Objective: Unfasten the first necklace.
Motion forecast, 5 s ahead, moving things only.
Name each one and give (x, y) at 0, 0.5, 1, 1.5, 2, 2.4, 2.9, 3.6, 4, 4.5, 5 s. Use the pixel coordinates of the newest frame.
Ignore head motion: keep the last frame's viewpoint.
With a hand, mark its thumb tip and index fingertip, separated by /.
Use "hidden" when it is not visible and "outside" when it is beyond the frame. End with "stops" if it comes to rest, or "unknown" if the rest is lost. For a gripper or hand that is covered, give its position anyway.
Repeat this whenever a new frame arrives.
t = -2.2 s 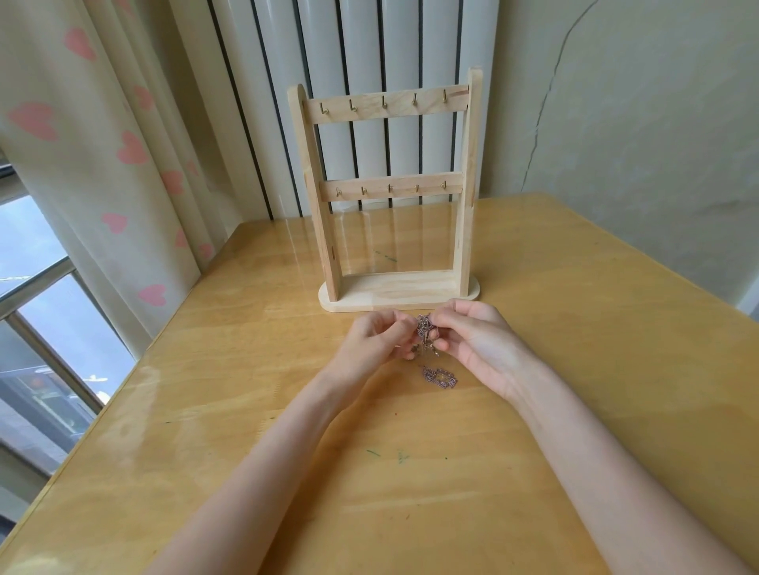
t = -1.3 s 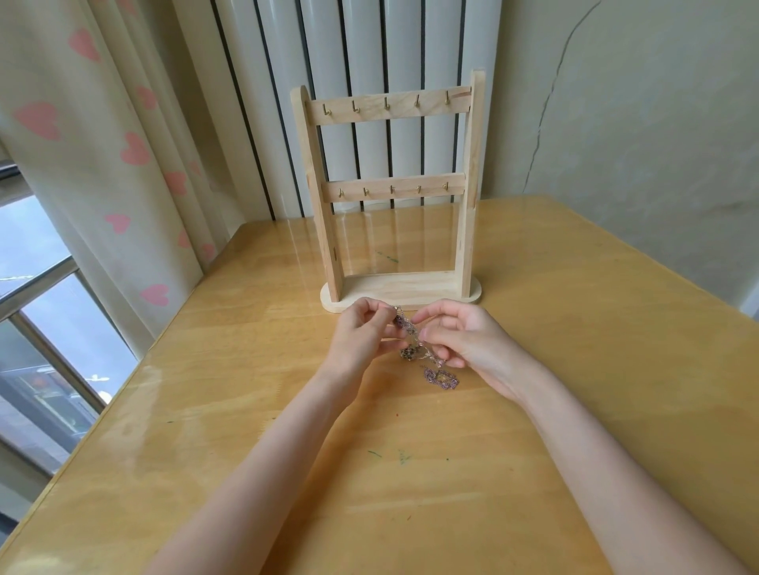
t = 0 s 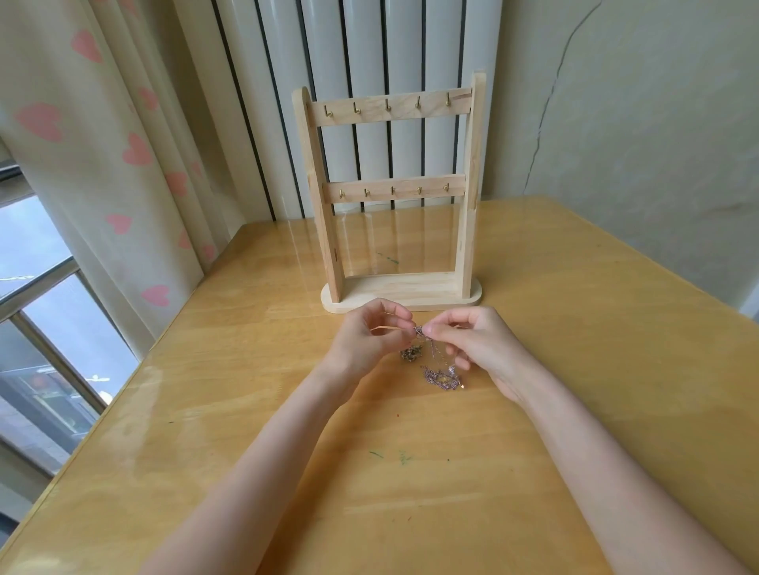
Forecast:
left hand: (413, 334)/(412, 319) (416, 325)/(421, 323) (416, 324)/(417, 326) (411, 326)/(414, 331) (421, 338)/(423, 341) (417, 318)/(422, 322) (420, 321)/(424, 330) (408, 308)/(409, 319) (409, 309)/(411, 307) (418, 321)/(417, 329) (419, 336)/(423, 343)
right hand: (422, 330)/(422, 336) (432, 314)/(430, 322) (425, 318)/(422, 324) (422, 317)/(422, 324) (432, 335)/(438, 336) (434, 328)/(435, 328) (427, 328)/(427, 332) (437, 313)/(442, 313) (428, 320)/(430, 322) (422, 324)/(431, 327) (425, 338)/(421, 339)

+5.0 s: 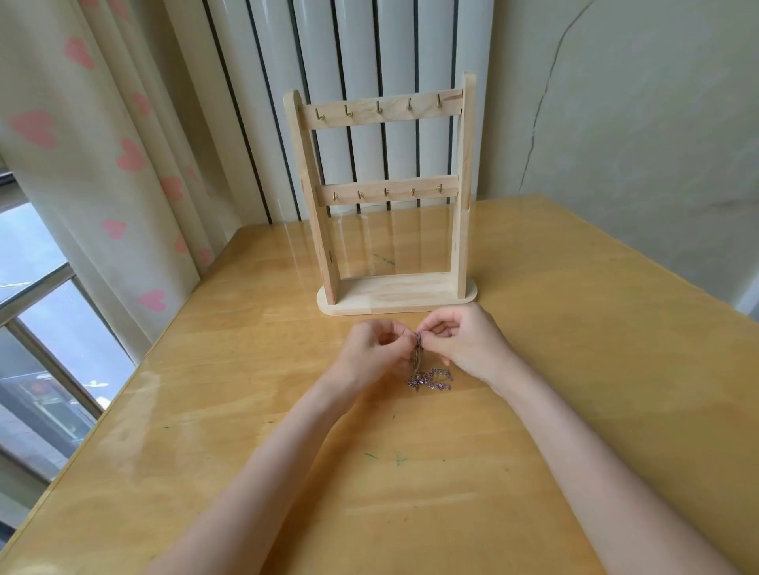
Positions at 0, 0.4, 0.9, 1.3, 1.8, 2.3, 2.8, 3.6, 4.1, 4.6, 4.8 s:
tangled silver and purple necklaces: (420, 364) (417, 354) (431, 352) (415, 353) (423, 357) (426, 356) (413, 351) (412, 352) (416, 353) (416, 351) (409, 349)
left hand: (414, 338)/(417, 344) (408, 318)/(411, 326) (421, 338)/(419, 326) (404, 324)/(409, 328) (423, 334)/(422, 333) (418, 334)/(417, 319) (396, 318)/(399, 307) (396, 332)/(409, 334) (395, 330)/(389, 327) (409, 327)/(410, 327) (403, 331)/(392, 324)
right hand: (420, 339)/(416, 340) (420, 330)/(425, 330) (426, 321)/(431, 322) (414, 322)/(417, 330) (416, 323)/(417, 326) (421, 317)/(419, 321) (415, 324)/(424, 330) (414, 337)/(412, 331) (422, 326)/(423, 332) (416, 322)/(417, 327) (410, 329)/(411, 330)

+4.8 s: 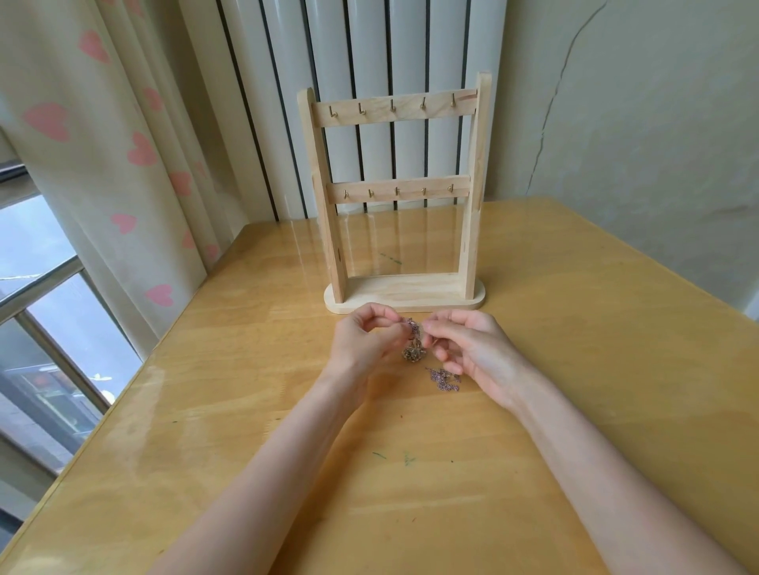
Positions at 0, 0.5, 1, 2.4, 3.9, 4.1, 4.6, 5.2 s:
tangled silver and purple necklaces: (417, 349) (431, 354) (423, 354) (418, 351) (429, 350) (434, 353) (419, 351) (427, 345)
left hand: (412, 330)/(401, 323) (415, 348)/(413, 336) (412, 327)/(411, 340) (407, 315)/(410, 322) (433, 334)/(416, 335) (432, 330)/(424, 330) (412, 320)/(405, 319) (425, 313)/(439, 313)
right hand: (420, 329)/(420, 330) (439, 321)/(437, 323) (431, 336)/(427, 338) (419, 330)/(424, 340) (435, 316)/(442, 317) (430, 321)/(437, 321) (422, 328)/(427, 332) (429, 328)/(421, 320)

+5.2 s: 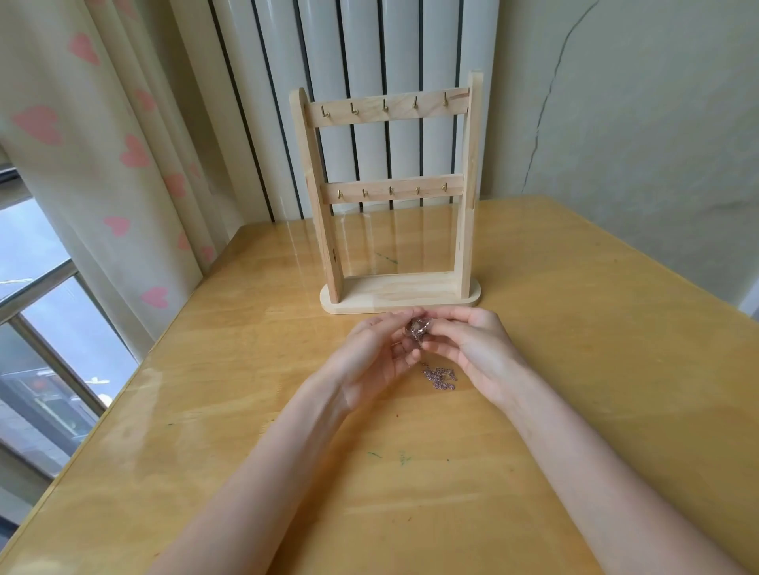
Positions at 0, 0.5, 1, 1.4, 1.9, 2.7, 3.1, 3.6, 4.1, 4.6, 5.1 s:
tangled silver and purple necklaces: (422, 344) (415, 347) (416, 347) (413, 348) (424, 354) (421, 353) (410, 353) (411, 351) (414, 352) (414, 352) (421, 351)
left hand: (420, 313)/(433, 312) (404, 330)/(409, 316) (413, 323)/(421, 322) (405, 317)/(419, 326) (427, 340)/(424, 340) (421, 331)/(418, 335) (407, 321)/(405, 323) (409, 327)/(410, 327) (412, 324)/(413, 327) (414, 321)/(420, 332) (411, 328)/(414, 338)
right hand: (424, 327)/(416, 319) (425, 317)/(423, 311) (434, 308)/(429, 301) (414, 325)/(413, 322) (423, 329)/(417, 341) (432, 320)/(439, 321) (423, 331)/(421, 331) (441, 303)/(427, 308) (413, 328)/(413, 327) (411, 337)/(413, 338) (418, 327)/(420, 328)

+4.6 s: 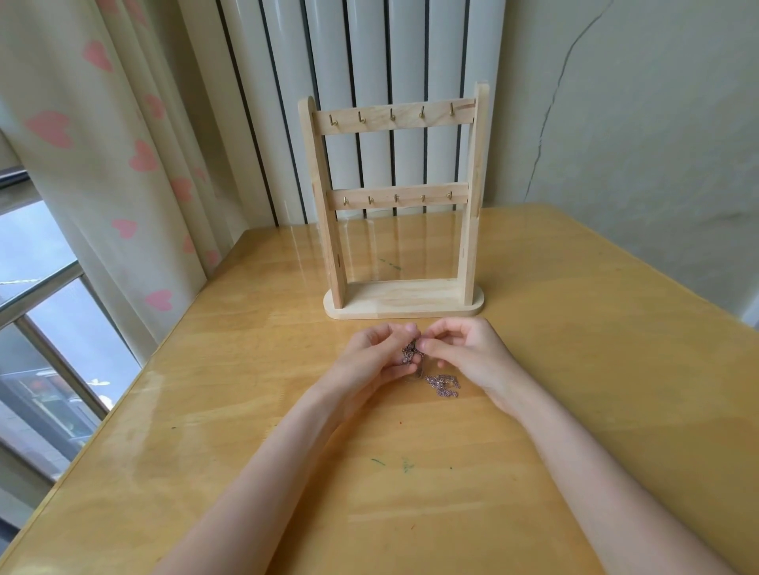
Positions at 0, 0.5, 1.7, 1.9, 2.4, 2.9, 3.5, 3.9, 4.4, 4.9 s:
left hand: (419, 328)/(424, 339) (415, 335)/(418, 345) (405, 337)/(405, 344) (413, 342)/(409, 345) (404, 332)/(401, 330) (411, 332)/(411, 334) (411, 330)/(406, 334) (412, 345)/(412, 338) (408, 333)/(410, 335) (403, 333)/(403, 336)
right hand: (415, 344)/(417, 345) (422, 334)/(424, 335) (407, 353)/(413, 360) (420, 345)/(422, 351) (415, 335)/(416, 339) (427, 325)/(427, 331) (415, 338)/(411, 336) (434, 331)/(434, 335) (425, 332)/(420, 322) (448, 316)/(447, 320)

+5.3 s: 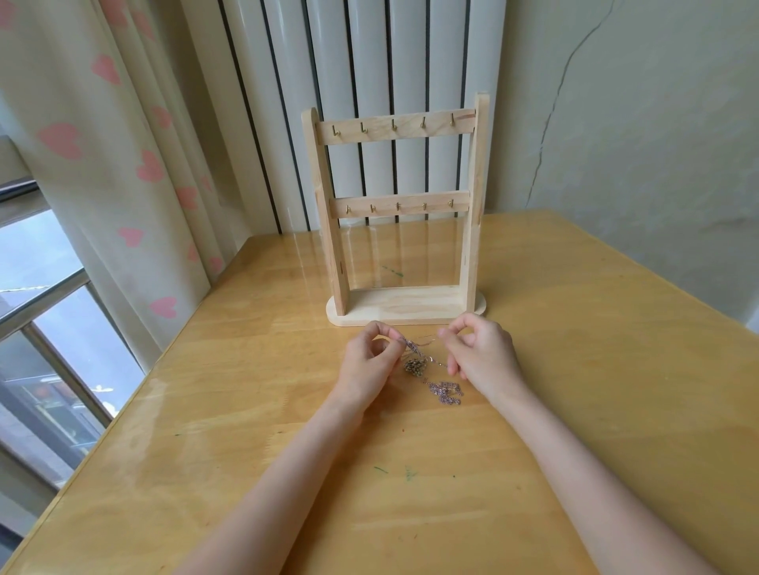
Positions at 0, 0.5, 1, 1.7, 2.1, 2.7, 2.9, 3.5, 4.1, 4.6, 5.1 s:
left hand: (401, 338)/(401, 343) (402, 336)/(401, 343) (402, 329)/(401, 339) (410, 335)/(411, 343) (415, 343)/(410, 339) (413, 339)/(418, 330) (420, 347)/(423, 331) (416, 333)/(418, 341) (394, 319)/(397, 327) (413, 346)/(405, 331) (422, 346)/(432, 348)
right hand: (440, 329)/(444, 341) (460, 304)/(462, 312) (429, 334)/(427, 341) (422, 335)/(421, 345) (429, 329)/(425, 339) (416, 338)/(415, 349) (422, 338)/(424, 341) (422, 343)/(423, 348) (424, 341)/(427, 333) (441, 325)/(443, 329) (439, 321)/(442, 325)

